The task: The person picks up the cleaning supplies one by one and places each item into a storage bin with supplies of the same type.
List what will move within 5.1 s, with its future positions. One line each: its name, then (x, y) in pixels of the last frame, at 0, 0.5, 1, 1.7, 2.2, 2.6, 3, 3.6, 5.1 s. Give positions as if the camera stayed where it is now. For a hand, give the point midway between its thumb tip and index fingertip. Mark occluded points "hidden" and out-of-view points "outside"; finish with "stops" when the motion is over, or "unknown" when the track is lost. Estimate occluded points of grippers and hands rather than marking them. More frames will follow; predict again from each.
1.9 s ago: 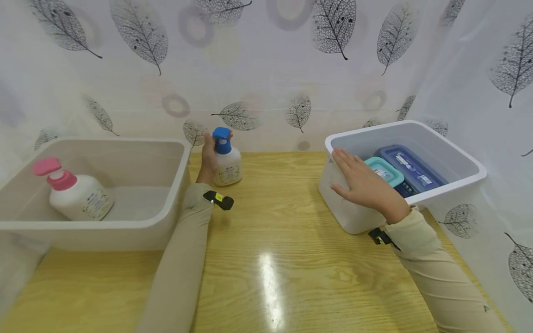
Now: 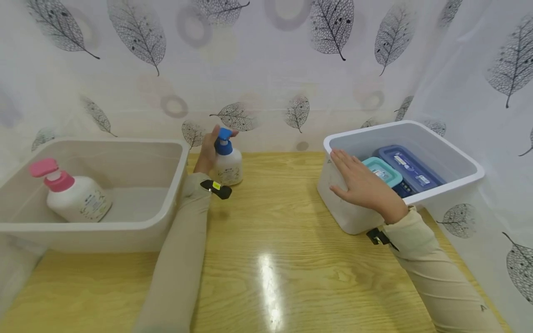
left hand: (228, 129) (231, 129) (232, 131) (231, 127) (232, 128) (229, 132) (229, 134) (236, 135) (239, 132)

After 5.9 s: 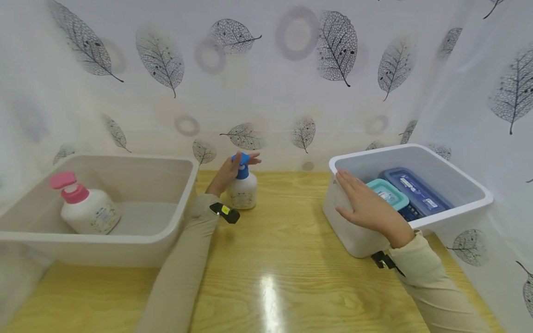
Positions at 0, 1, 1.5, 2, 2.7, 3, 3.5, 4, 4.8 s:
white bottle with blue pump: (242, 186) (255, 191) (260, 179) (255, 164) (230, 147) (210, 141) (179, 139) (157, 139) (143, 152)
left hand: (252, 153) (259, 146) (268, 131) (264, 110) (237, 89) (214, 81) (178, 77) (153, 79) (142, 99)

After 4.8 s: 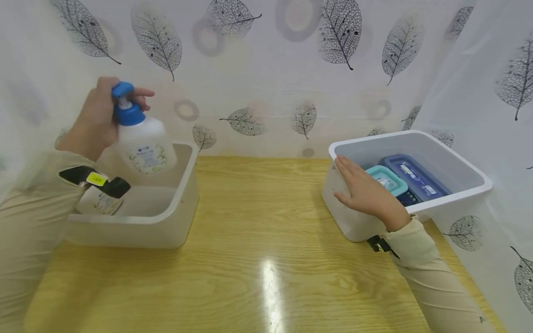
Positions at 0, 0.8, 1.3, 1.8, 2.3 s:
white bottle with blue pump: (142, 137) (150, 159) (154, 163) (163, 169) (166, 179)
left hand: (139, 83) (148, 114) (155, 122) (168, 134) (170, 145)

